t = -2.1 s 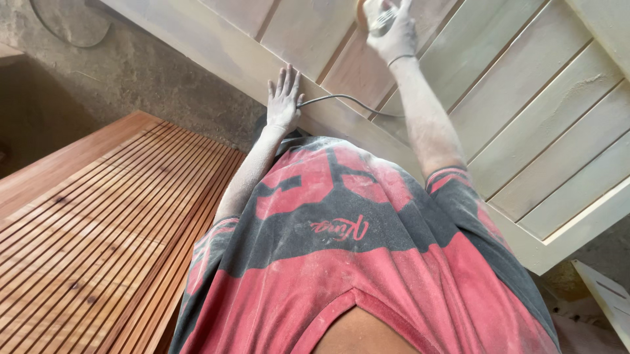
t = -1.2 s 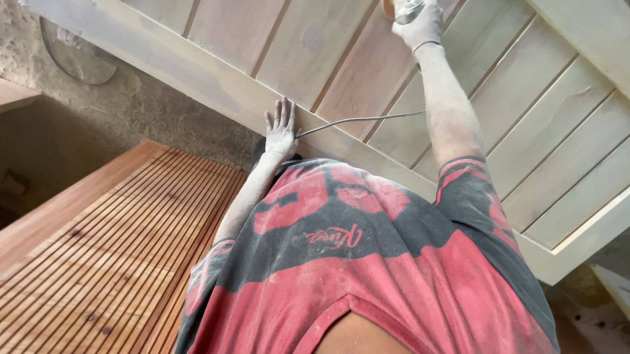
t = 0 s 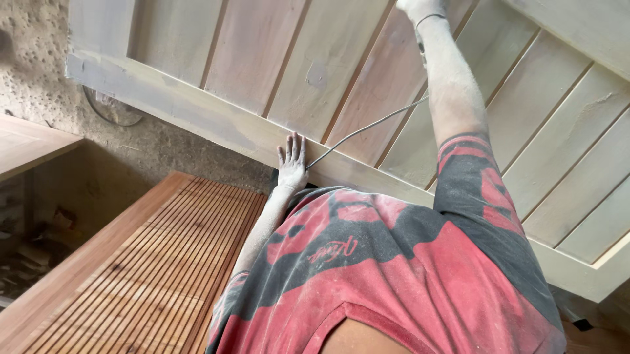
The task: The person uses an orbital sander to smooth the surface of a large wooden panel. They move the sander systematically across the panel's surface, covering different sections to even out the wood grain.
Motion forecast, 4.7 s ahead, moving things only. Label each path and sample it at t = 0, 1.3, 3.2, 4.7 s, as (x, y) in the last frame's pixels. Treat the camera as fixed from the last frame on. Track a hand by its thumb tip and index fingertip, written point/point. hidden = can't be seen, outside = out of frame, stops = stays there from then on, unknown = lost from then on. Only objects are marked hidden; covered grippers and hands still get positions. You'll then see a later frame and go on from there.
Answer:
left hand: (304, 167)/(301, 137) (282, 165)/(275, 143) (416, 353)/(428, 346) (287, 149)/(256, 111)
right hand: (392, 16)/outside outside unknown

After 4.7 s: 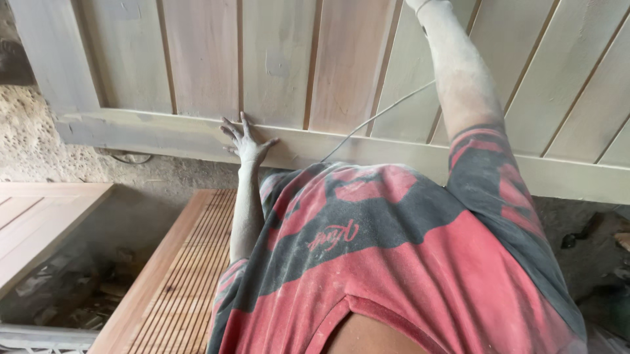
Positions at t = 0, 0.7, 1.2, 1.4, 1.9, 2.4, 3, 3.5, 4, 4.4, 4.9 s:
corded sander with orange disc: hidden (342, 119) (365, 44) (348, 89) (380, 43) (338, 114) (363, 43) (349, 79) (349, 56) (349, 38) (323, 75)
left hand: (280, 142)/(239, 113) (278, 141)/(237, 113) (281, 140)/(238, 113) (281, 141)/(239, 112) (282, 140)/(240, 111) (281, 142)/(240, 114) (282, 143)/(241, 114) (280, 142)/(240, 111) (280, 139)/(241, 111) (348, 78)/(342, 74) (340, 67)/(343, 70)

